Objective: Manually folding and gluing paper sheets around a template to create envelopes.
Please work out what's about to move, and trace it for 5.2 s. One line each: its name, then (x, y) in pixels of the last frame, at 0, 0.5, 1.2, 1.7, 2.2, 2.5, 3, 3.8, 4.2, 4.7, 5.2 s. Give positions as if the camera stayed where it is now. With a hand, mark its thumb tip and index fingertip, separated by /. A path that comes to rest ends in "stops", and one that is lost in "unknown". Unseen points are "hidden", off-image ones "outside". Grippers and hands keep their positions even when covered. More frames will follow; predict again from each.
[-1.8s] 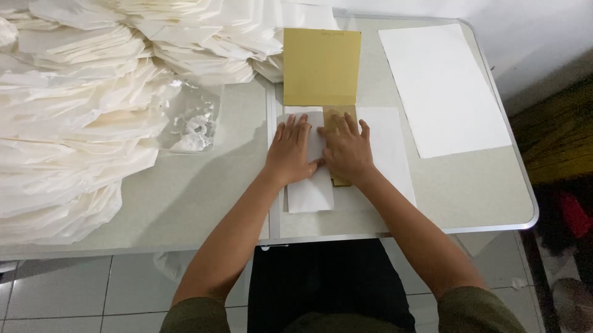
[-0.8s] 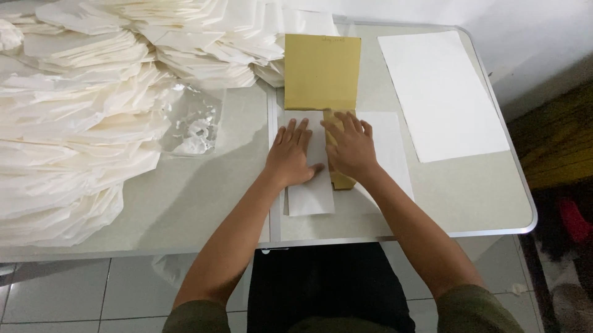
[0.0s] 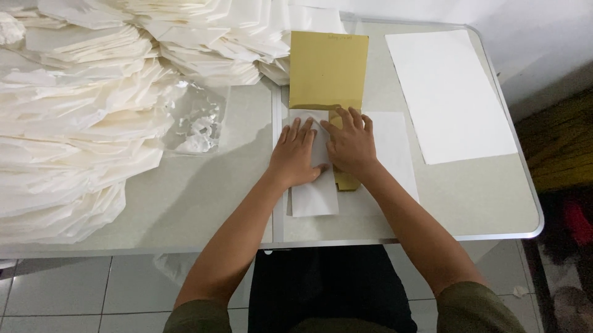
left hand: (326, 168)/(314, 133) (325, 169)/(314, 137) (317, 162)/(314, 138) (296, 155)/(292, 116) (309, 154)/(314, 135) (309, 154)/(313, 135) (310, 154)/(312, 137) (324, 157)/(317, 131) stops
right hand: (333, 139)/(323, 125) (335, 141)/(323, 124) (343, 168)/(328, 157) (275, 154)/(265, 134) (210, 166)/(198, 146) (218, 166)/(203, 146) (319, 145)/(296, 118) (350, 205)/(331, 184) (348, 216)/(334, 198) (345, 225)/(332, 200) (333, 231)/(332, 205)

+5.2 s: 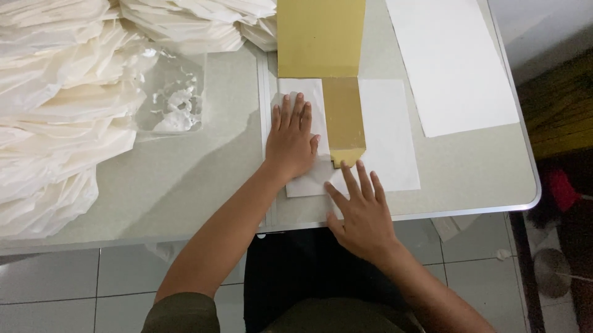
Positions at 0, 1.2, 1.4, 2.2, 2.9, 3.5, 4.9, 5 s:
right hand: (330, 213)/(327, 185) (314, 201)/(324, 170) (316, 222)/(327, 189) (306, 201)/(326, 168) (308, 205)/(324, 181) (313, 215)/(325, 183) (311, 218)/(327, 182) (317, 215)/(330, 184)

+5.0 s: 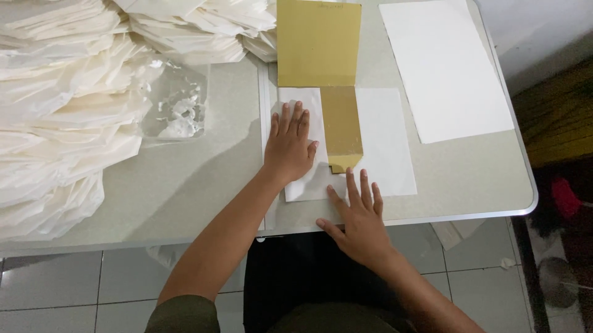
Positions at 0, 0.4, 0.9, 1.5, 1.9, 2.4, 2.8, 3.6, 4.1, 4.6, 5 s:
white folded envelope paper: (346, 144) (346, 144) (351, 145) (321, 144) stops
right hand: (314, 219)/(327, 188) (378, 156)/(406, 125) (399, 134)/(426, 101) (331, 134)/(337, 86) (323, 138)/(328, 97) (319, 138)/(324, 96) (323, 138)/(325, 94) (315, 82)/(308, 47) (326, 103)/(325, 64) (326, 106)/(320, 76) (322, 109)/(315, 80)

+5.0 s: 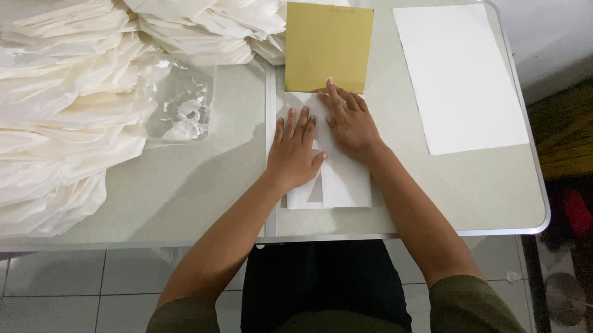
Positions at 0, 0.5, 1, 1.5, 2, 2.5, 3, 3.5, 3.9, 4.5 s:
left hand: (324, 153)/(313, 119) (338, 173)/(314, 120) (338, 210)/(326, 139) (337, 213)/(337, 154) (339, 213)/(335, 153) (338, 218)/(329, 157) (338, 217)/(327, 158) (349, 187)/(331, 141) (350, 184)/(330, 138) (344, 188)/(329, 137)
right hand: (329, 115)/(323, 85) (324, 121)/(323, 89) (325, 122)/(322, 93) (341, 125)/(337, 96) (333, 154)/(333, 125) (340, 154)/(339, 124) (344, 159)/(347, 130) stops

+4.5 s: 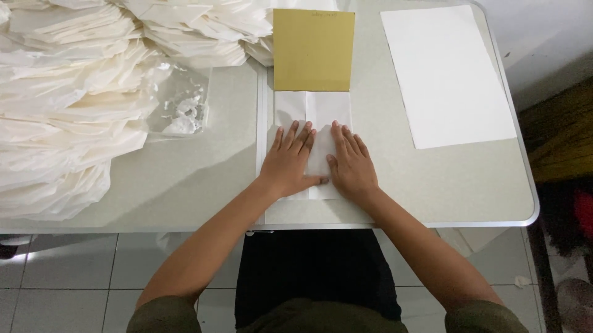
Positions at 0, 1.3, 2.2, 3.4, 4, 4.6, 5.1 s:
yellow cardboard template: (313, 68) (317, 96) (316, 111) (374, 78) stops
white folded envelope paper: (316, 145) (319, 151) (322, 178) (289, 84) (291, 76) (288, 81) (286, 81)
left hand: (327, 179)/(314, 131) (270, 97)/(282, 91) (285, 114)/(278, 85) (249, 71)/(262, 75) (262, 80)/(267, 74) (252, 72)/(267, 79) (261, 76)/(264, 96)
right hand: (330, 154)/(332, 127) (351, 100)/(382, 50) (351, 107)/(361, 61) (422, 66)/(444, 58) (430, 67)/(449, 61) (429, 68)/(445, 59) (424, 70)/(446, 62)

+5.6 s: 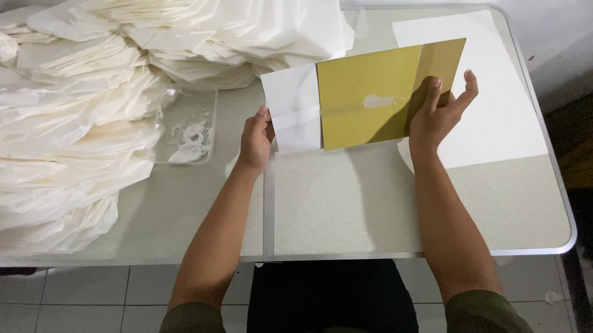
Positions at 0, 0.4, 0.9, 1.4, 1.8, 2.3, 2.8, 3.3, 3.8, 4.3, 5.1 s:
yellow cardboard template: (385, 96) (383, 94) (376, 96) (365, 114) (358, 128) (357, 130) (356, 131) (354, 134) (352, 135) (338, 116) (329, 141)
white folded envelope paper: (293, 108) (295, 104) (298, 104) (309, 133) (314, 176) (316, 180) (314, 180) (314, 185) (317, 182) (317, 170) (329, 196)
left hand: (264, 109)/(289, 108) (273, 111)/(295, 104) (292, 125)/(310, 134) (314, 142)/(326, 144) (303, 167)/(300, 175) (303, 159)/(305, 161) (292, 168)/(311, 147) (289, 166)/(311, 156) (301, 163)/(310, 154) (301, 152)/(302, 141) (315, 201)/(313, 184)
right hand: (439, 84)/(467, 77) (438, 82)/(466, 75) (432, 81)/(462, 74) (404, 87)/(439, 76) (389, 99)/(425, 73) (387, 99)/(420, 74) (384, 99)/(419, 75) (384, 103)/(415, 75) (385, 106)/(413, 74) (331, 154)/(341, 101) (346, 198)/(341, 160)

